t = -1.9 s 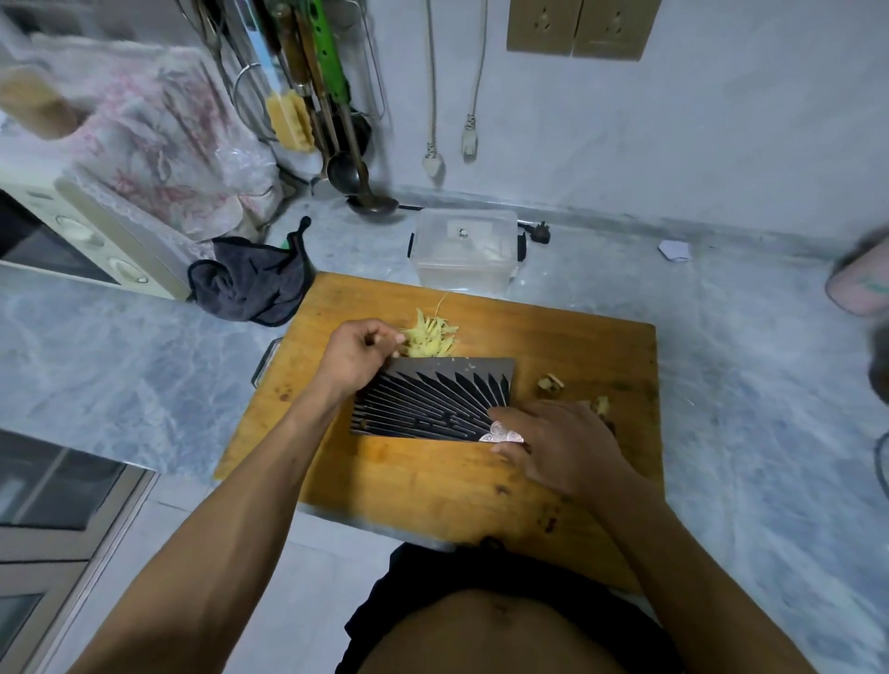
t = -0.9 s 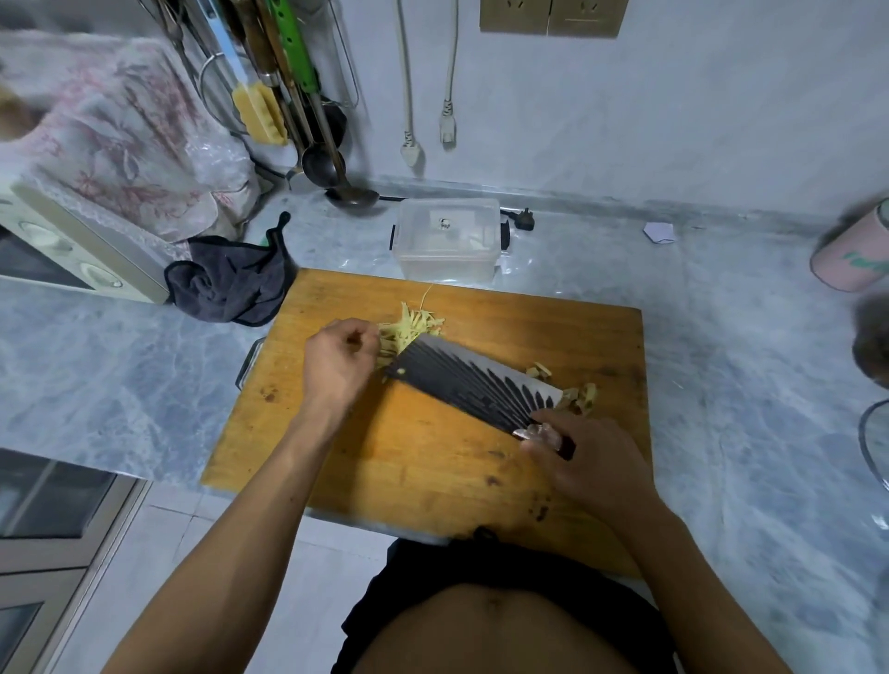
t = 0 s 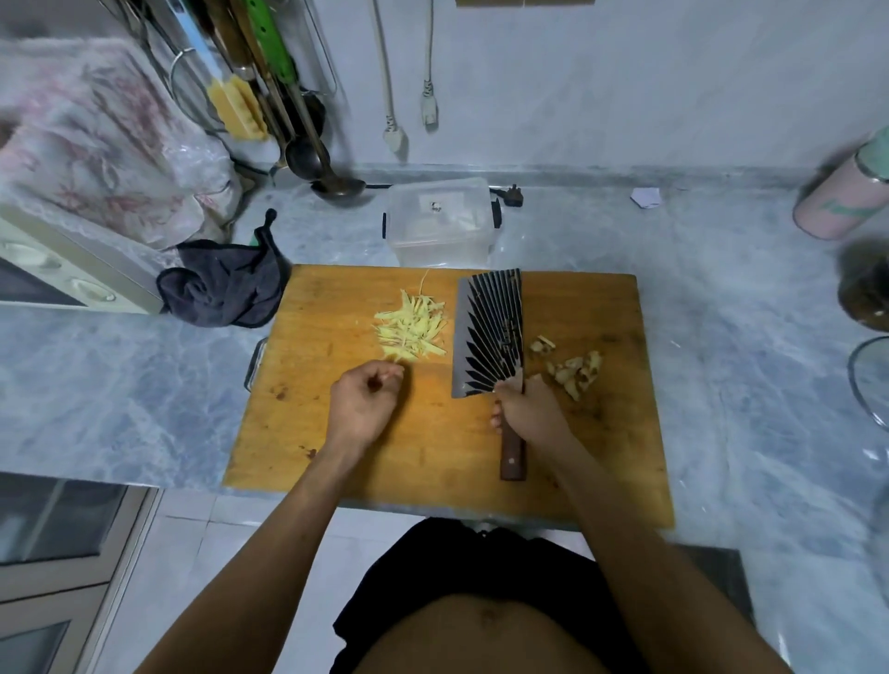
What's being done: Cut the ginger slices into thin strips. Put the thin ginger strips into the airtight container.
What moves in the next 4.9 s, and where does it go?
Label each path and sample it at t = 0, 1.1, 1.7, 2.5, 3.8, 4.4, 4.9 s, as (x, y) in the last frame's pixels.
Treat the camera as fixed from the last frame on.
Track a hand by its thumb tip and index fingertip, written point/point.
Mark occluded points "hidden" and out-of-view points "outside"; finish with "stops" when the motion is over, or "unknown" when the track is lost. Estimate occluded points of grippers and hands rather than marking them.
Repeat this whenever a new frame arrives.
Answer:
black patterned cleaver: (493, 347) (460, 338) stops
clear plastic container with black latches: (440, 231) (426, 217) (315, 335) (212, 359) (197, 377) stops
clear plastic lid with sticker: (438, 208) (427, 199) (331, 323) (356, 262) (123, 378) (122, 385) (123, 386)
left hand: (396, 374)/(405, 370) (383, 211)/(373, 220) (258, 322)/(258, 327) (210, 373)/(101, 363) (88, 427)/(68, 421) (109, 394)/(127, 417) (125, 426)/(122, 412)
right hand: (498, 381)/(496, 399) (481, 267)/(494, 295) (337, 395)/(341, 272) (354, 261)/(333, 277) (253, 316)/(260, 357) (237, 366)/(243, 375) (285, 362)/(288, 378)

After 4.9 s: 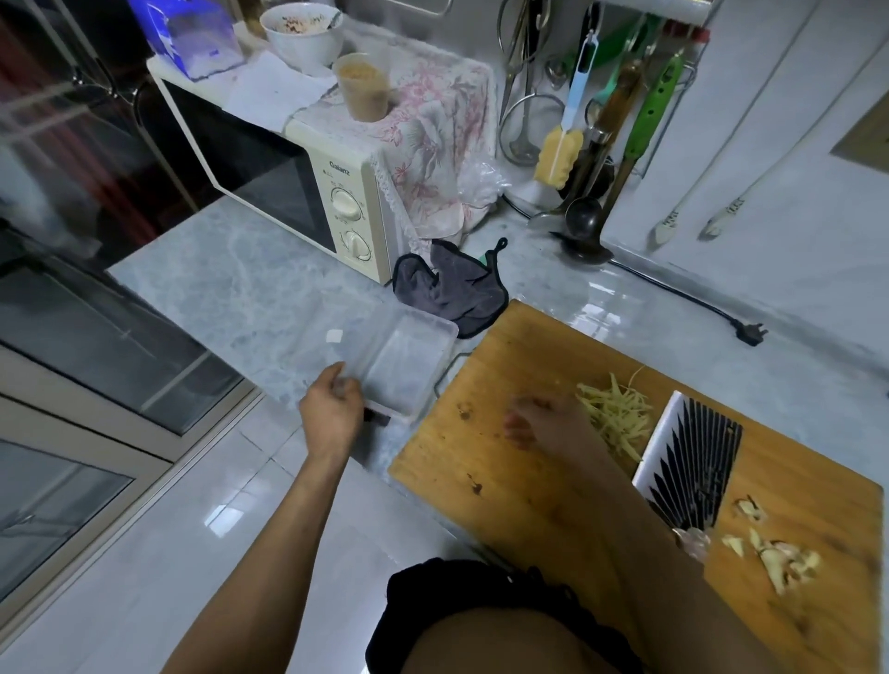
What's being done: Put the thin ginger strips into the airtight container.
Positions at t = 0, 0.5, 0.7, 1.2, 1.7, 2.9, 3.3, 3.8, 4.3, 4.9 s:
black patterned cleaver: (688, 481) (688, 481) (688, 481) (722, 489) (711, 415) (582, 453) (571, 450) (692, 464) (667, 498) (623, 439)
left hand: (344, 379)/(339, 363) (467, 413)/(481, 408) (533, 434)/(548, 430) (569, 478)/(588, 480) (564, 472)/(584, 472) (464, 449)/(445, 429) (448, 455)/(430, 434) (518, 407)/(507, 398) (581, 377)/(563, 353) (621, 404)/(605, 387)
right hand: (510, 399)/(504, 414) (579, 436)/(573, 452) (670, 507)/(702, 531) (720, 545)/(713, 563) (740, 490)/(731, 471) (609, 503)/(611, 528) (599, 489)/(602, 513) (713, 526)/(689, 555) (684, 550)/(655, 579) (608, 478)/(595, 500)

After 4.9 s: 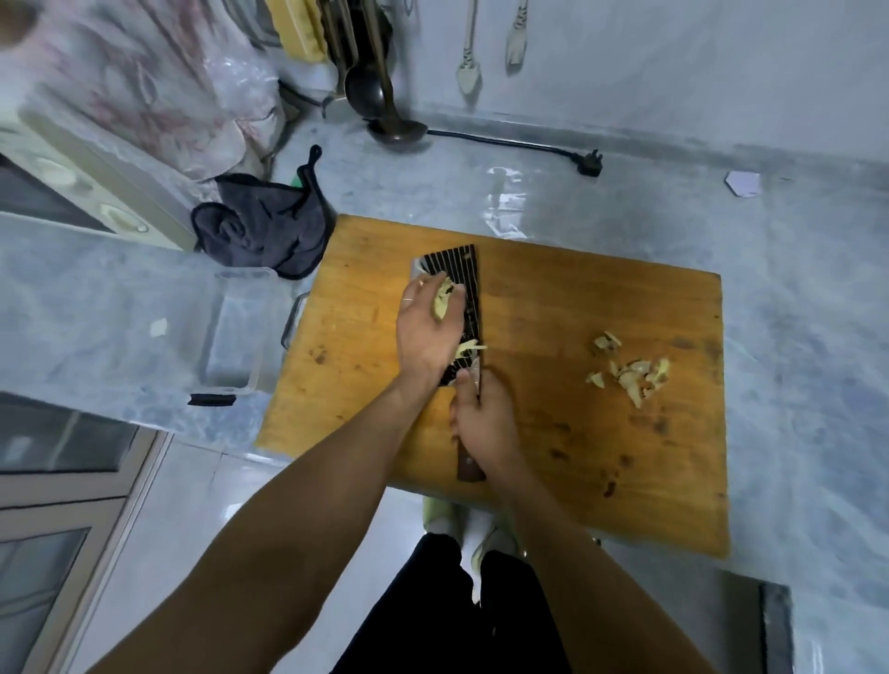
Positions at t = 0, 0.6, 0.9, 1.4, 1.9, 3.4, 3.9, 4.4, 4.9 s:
black patterned cleaver: (465, 324) (286, 289) (239, 295) (225, 310) (217, 318) (227, 315) (212, 326) (266, 341) (391, 328)
pile of thin ginger strips: (446, 303) (209, 292) (125, 305) (98, 376) stops
left hand: (457, 289)/(445, 275) (259, 273)/(258, 257) (213, 282)/(223, 267) (198, 304)/(209, 287) (194, 352)/(218, 294) (181, 366)/(209, 340) (112, 335)/(110, 310) (134, 359)/(129, 333) (176, 373)/(189, 358)
right hand: (460, 367)/(455, 392) (285, 344)/(299, 371) (229, 356)/(244, 373) (228, 355)/(224, 389) (217, 356)/(204, 388) (222, 354)/(245, 388) (219, 387)/(233, 361) (269, 416)/(283, 371) (371, 403)/(380, 390)

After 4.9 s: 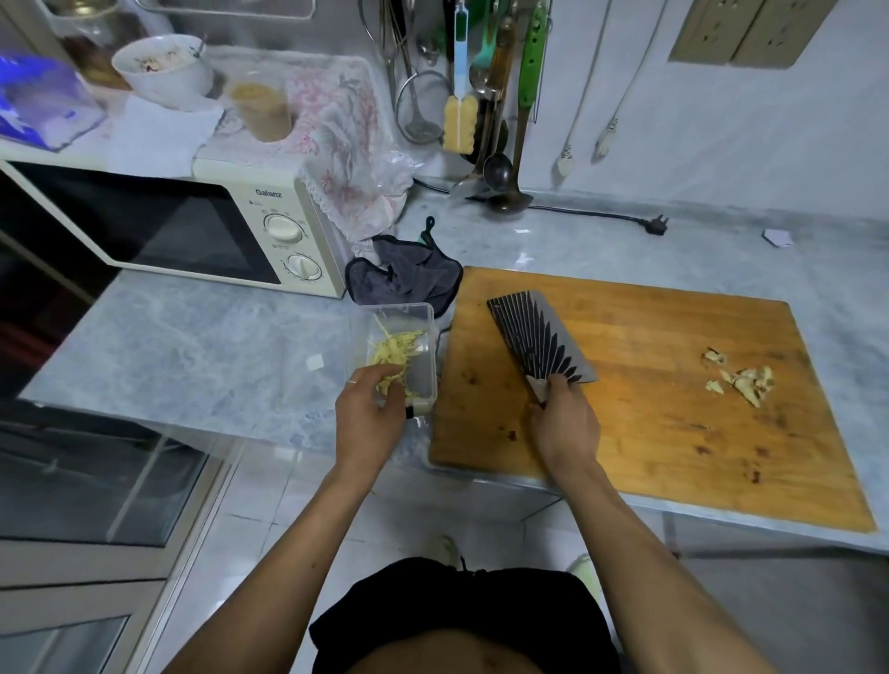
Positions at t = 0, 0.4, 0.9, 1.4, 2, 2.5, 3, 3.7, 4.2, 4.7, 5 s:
pile of thin ginger strips: (393, 353) (393, 353) (393, 353) (393, 353) (393, 353) (356, 378) (357, 384) (350, 402) (350, 403) (354, 404) (357, 402)
clear plastic container with black latches: (397, 356) (397, 356) (397, 356) (397, 356) (397, 356) (361, 373) (361, 380) (350, 396) stops
clear plastic lid with sticker: (315, 361) (315, 361) (313, 362) (355, 345) (382, 356) (365, 365) (364, 372) (351, 387) stops
left hand: (390, 380)/(398, 368) (352, 390)/(368, 381) (323, 390)/(271, 397) (369, 364)/(357, 353) (371, 390)/(357, 362) (336, 392)/(307, 367) (317, 388)/(300, 368) (312, 408)/(306, 416) (308, 403)/(295, 411) (297, 409)/(289, 416) (300, 417)/(316, 426)
right hand: (541, 408)/(547, 397) (495, 386)/(492, 389) (432, 385)/(437, 402) (429, 394)/(426, 389) (428, 355)/(428, 366) (398, 373)/(400, 387) (415, 362)/(432, 355) (405, 389)/(409, 380) (411, 386)/(412, 379) (411, 386)/(415, 379) (412, 388)/(414, 406)

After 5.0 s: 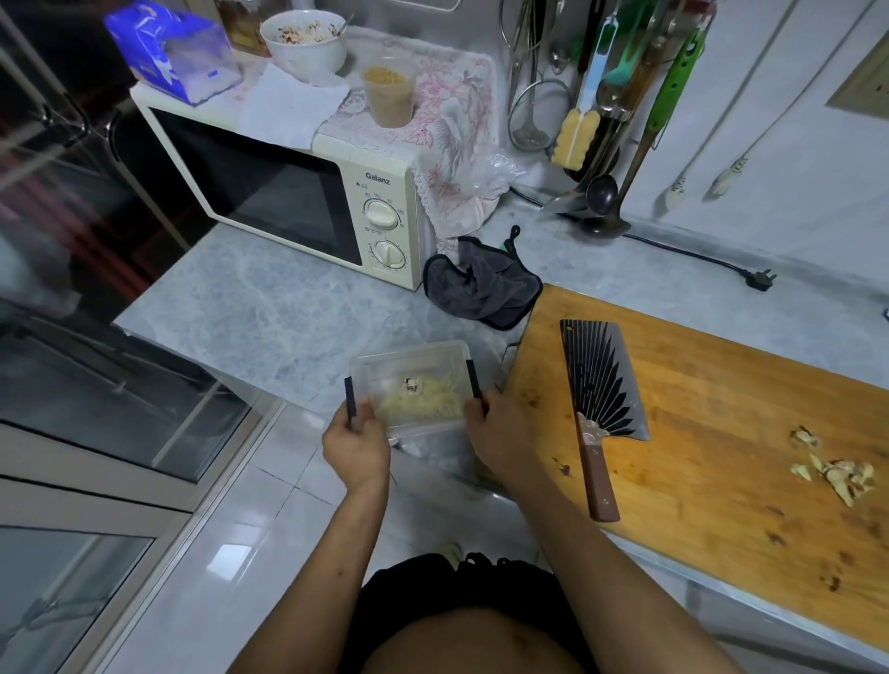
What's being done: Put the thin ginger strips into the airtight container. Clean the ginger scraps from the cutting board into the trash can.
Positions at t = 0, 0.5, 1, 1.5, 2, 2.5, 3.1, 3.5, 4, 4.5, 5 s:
black patterned cleaver: (603, 392) (603, 392) (603, 392) (603, 392) (603, 392) (605, 384) (582, 410) (696, 448) (665, 453) (769, 477) (828, 504)
pile of thin ginger strips: (418, 400) (509, 377) (683, 339) (704, 298) (697, 299) stops
clear plastic container with black latches: (414, 396) (511, 371) (689, 333) (710, 289) stops
clear plastic lid with sticker: (411, 385) (509, 355) (686, 309) (711, 268) stops
left hand: (361, 402)/(374, 414) (458, 361)/(455, 354) (631, 322)/(635, 316) (688, 285)/(672, 279) (630, 375)/(637, 366) (523, 421)/(536, 418) (533, 416)/(547, 418) (570, 428)/(579, 428) (624, 444)/(640, 447) (697, 489)/(714, 490) (746, 517)/(769, 521)
right hand: (474, 398)/(473, 417) (576, 386)/(579, 412) (799, 354)/(788, 388) (868, 380)/(877, 400) (752, 395)/(759, 419) (597, 441)/(617, 420) (621, 448)/(621, 483) (726, 492)/(717, 516) (712, 497)/(718, 531) (838, 532)/(816, 551) outside

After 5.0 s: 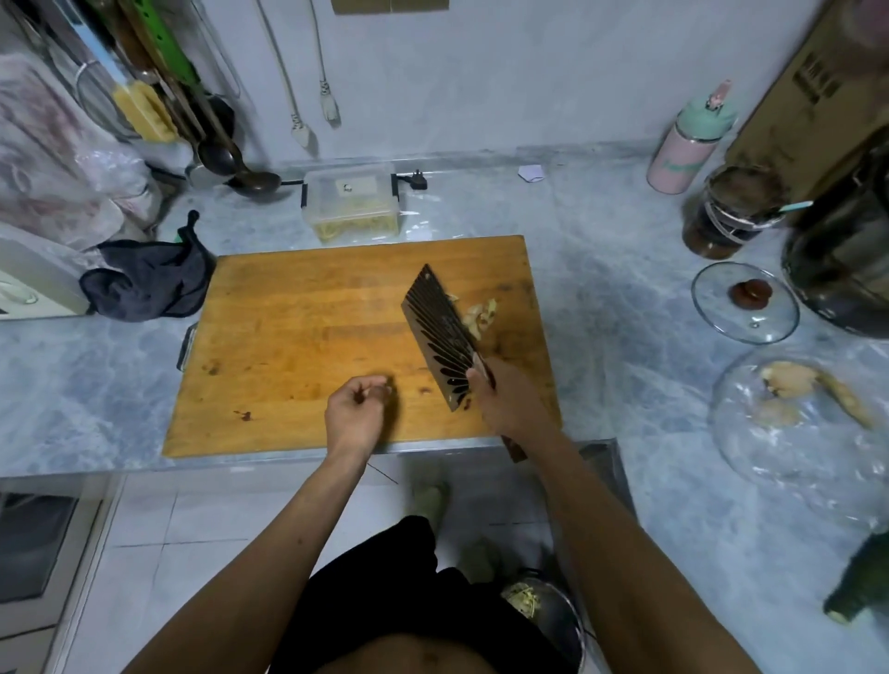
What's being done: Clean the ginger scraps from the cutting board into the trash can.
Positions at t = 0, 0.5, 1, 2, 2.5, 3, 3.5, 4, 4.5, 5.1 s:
black patterned cleaver: (443, 346) (507, 294) (509, 299) (488, 332) (450, 329) (455, 340) (454, 359) (436, 419) (423, 618) outside
pile of ginger scraps: (479, 317) (479, 317) (479, 317) (454, 331) (416, 297) (434, 312) hidden hidden hidden hidden
left hand: (379, 385)/(389, 380) (388, 342)/(377, 331) (380, 335)/(362, 327) (425, 306)/(402, 295) (430, 303)/(405, 291) (445, 311)/(433, 302) (444, 336)/(445, 325) (436, 388)/(434, 371) (433, 581)/(443, 554) outside/(546, 667)
right hand: (470, 368)/(473, 389) (522, 332)/(529, 332) (521, 327)/(519, 346) (514, 352)/(510, 380) (467, 354)/(468, 380) (469, 369)/(466, 400) (465, 397)/(459, 427) (447, 464)/(438, 502) outside outside

